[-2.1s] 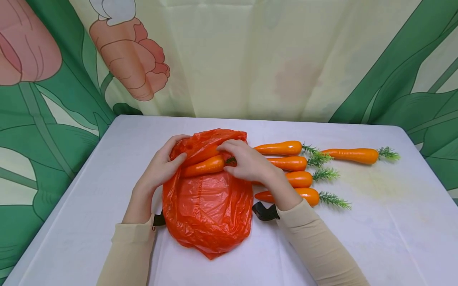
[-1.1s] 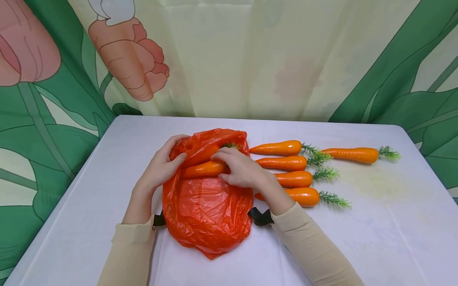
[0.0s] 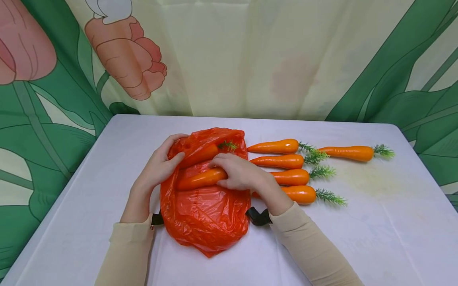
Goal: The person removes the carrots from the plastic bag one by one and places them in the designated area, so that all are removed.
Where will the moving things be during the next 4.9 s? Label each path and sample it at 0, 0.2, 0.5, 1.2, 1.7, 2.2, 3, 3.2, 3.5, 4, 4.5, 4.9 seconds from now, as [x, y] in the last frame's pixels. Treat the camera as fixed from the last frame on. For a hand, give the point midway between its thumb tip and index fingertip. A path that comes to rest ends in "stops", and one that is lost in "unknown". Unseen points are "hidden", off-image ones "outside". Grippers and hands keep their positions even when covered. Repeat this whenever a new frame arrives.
orange carrot with green top: [204, 179] [203, 179] [202, 180] [202, 180] [205, 172] [213, 167] [229, 158] [234, 156] [241, 155] [253, 153] [269, 150] [279, 150]
right hand: [214, 176] [210, 176] [207, 177] [208, 179] [214, 173] [221, 167] [238, 159] [243, 158] [250, 157] [263, 155] [278, 152] [288, 153]

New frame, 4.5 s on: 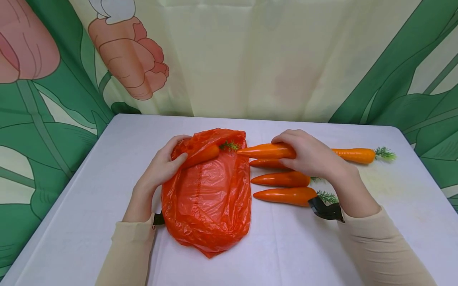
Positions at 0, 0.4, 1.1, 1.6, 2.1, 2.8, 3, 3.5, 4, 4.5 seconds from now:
orange carrot with green top: [270, 151] [281, 152] [300, 151] [313, 153] [328, 155] [347, 160] [351, 162] [364, 166] [365, 170] [361, 175]
right hand: [279, 153] [290, 154] [308, 153] [320, 155] [335, 157] [352, 162] [359, 163] [371, 168] [372, 172] [366, 176]

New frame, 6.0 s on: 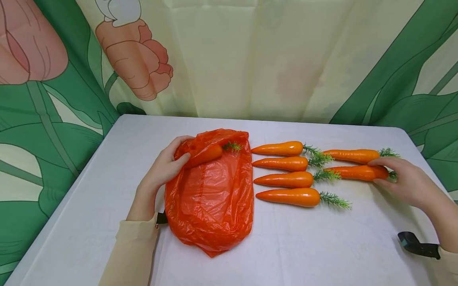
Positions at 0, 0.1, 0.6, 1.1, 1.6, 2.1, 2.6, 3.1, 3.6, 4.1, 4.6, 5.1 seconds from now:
right hand: [377, 174] [377, 174] [372, 169] [351, 160] [323, 156] [296, 156] [269, 157] [253, 159] [237, 157] [222, 159] [215, 161] [211, 160]

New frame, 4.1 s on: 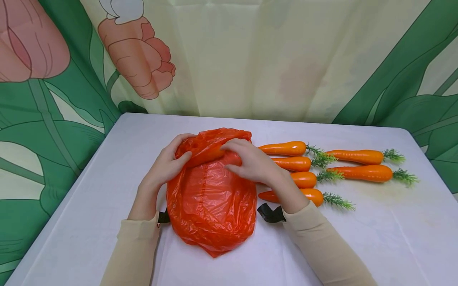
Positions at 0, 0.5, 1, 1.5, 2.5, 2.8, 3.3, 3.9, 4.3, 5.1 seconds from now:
orange carrot with green top: [207, 155] [207, 155] [207, 155] [207, 155] [206, 160] [207, 164] [208, 177] stops
right hand: [225, 159] [218, 161] [214, 160] [212, 159] [213, 161] [213, 164] [215, 175] stops

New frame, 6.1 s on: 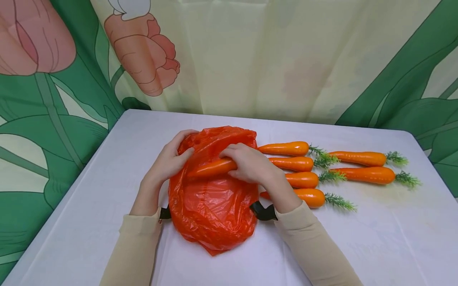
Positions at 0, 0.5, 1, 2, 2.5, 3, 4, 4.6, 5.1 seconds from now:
orange carrot with green top: [216, 167] [230, 159] [243, 154] [284, 155] [303, 160] [323, 163] [358, 181] [367, 190] [373, 194]
right hand: [226, 167] [240, 159] [254, 157] [294, 157] [312, 162] [331, 166] [363, 185] [372, 194] [380, 198]

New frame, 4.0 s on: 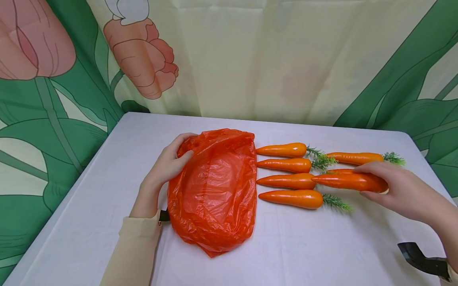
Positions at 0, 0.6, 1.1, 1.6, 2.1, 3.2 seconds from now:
orange carrot with green top: [355, 182] [365, 191] [371, 195] [371, 195] [370, 194] [368, 191]
right hand: [361, 186] [370, 194] [378, 198] [379, 197] [387, 197] [380, 191]

